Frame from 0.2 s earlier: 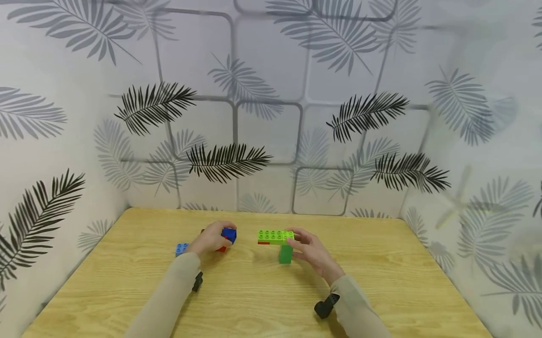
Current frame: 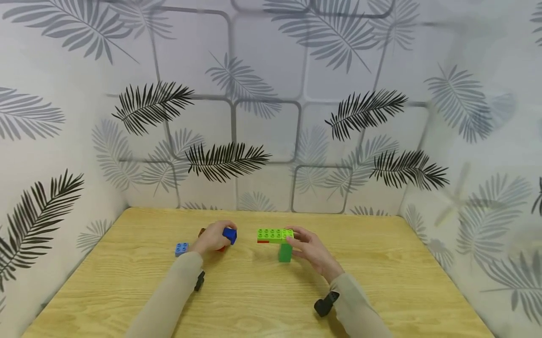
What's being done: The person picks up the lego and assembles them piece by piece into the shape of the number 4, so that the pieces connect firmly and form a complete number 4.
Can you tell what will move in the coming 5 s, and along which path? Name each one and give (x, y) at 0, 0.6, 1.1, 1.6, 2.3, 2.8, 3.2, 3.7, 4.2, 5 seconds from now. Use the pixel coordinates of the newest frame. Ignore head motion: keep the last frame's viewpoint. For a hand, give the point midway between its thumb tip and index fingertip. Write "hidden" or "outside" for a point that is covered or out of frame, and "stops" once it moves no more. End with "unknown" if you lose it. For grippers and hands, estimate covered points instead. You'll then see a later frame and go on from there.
dark blue lego brick: (229, 235) (243, 228) (249, 222) (258, 218) (278, 221) (286, 226) stops
left hand: (238, 230) (250, 220) (257, 216) (264, 211) (280, 214) (289, 219) (289, 221) (289, 224) (288, 225) (285, 225)

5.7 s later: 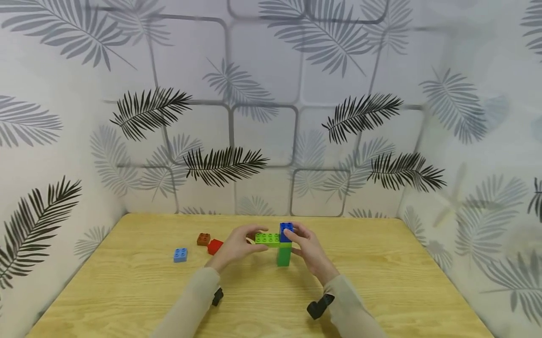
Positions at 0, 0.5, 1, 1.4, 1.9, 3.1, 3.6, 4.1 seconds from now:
red lego brick: (214, 247) (214, 247) (214, 247) (214, 247) (219, 248) (231, 240) (239, 234) (248, 229)
left hand: (270, 232) (257, 235) (237, 233) (231, 237) (229, 241) (242, 232) (251, 227) (256, 222)

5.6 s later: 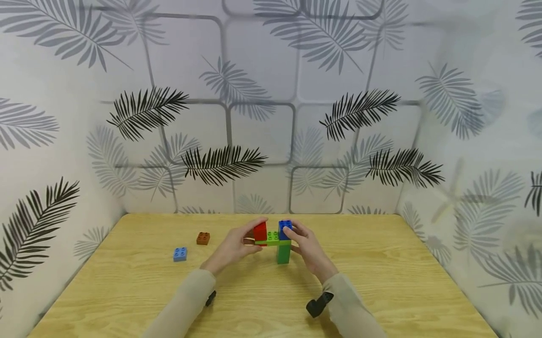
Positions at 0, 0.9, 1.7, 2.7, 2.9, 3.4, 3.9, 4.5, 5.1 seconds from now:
brown lego brick: (203, 238) (203, 238) (203, 238) (203, 238) (203, 238) (203, 238) (205, 238) (214, 243) (219, 239)
left hand: (267, 228) (268, 229) (265, 228) (222, 222) (218, 223) (216, 229) (214, 232) (223, 238) (228, 233)

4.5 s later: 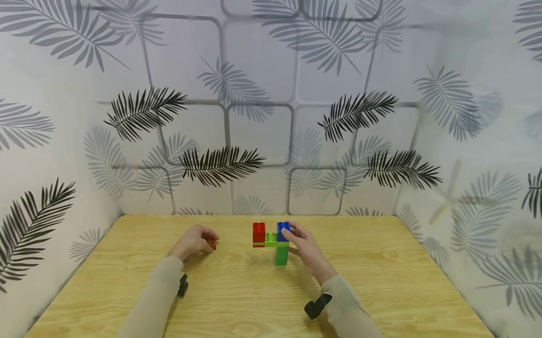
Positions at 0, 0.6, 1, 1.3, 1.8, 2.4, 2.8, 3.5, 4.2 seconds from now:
brown lego brick: (212, 244) (217, 240) (221, 236) (228, 231) (240, 222) (255, 214) (267, 216) (279, 221) (282, 224)
left hand: (221, 239) (226, 234) (229, 231) (236, 226) (247, 216) (261, 210) (272, 211) (284, 217) (286, 219)

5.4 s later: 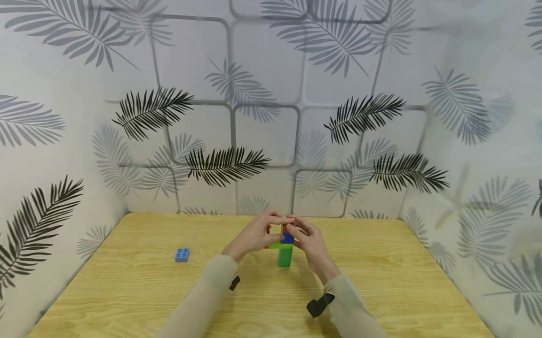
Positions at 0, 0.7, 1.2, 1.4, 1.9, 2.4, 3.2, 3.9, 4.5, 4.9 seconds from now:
light blue lego brick: (182, 254) (182, 254) (182, 254) (182, 254) (182, 254) (182, 254) (197, 252) (225, 235) (242, 225) (251, 221)
left hand: (289, 224) (273, 214) (253, 215) (245, 218) (222, 226) (203, 239) (209, 248) (235, 228) (249, 219) (257, 215)

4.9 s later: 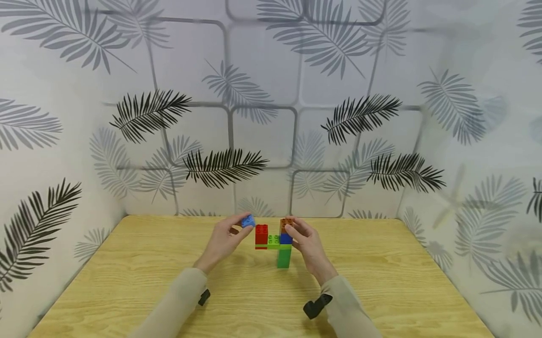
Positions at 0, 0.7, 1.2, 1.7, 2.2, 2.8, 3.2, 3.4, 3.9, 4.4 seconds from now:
dark blue lego brick: (285, 239) (285, 239) (285, 239) (285, 240) (286, 240) (286, 239) (285, 240) (282, 238) (277, 232) (277, 231)
brown lego brick: (286, 225) (286, 225) (286, 225) (286, 226) (287, 226) (287, 225) (286, 226) (283, 224) (277, 219) (277, 219)
light blue lego brick: (248, 222) (260, 225) (261, 227) (261, 228) (262, 228) (262, 228) (261, 228) (258, 227) (253, 221) (255, 220)
left hand: (256, 216) (267, 219) (266, 225) (267, 225) (266, 225) (267, 225) (266, 226) (264, 225) (257, 220) (257, 220)

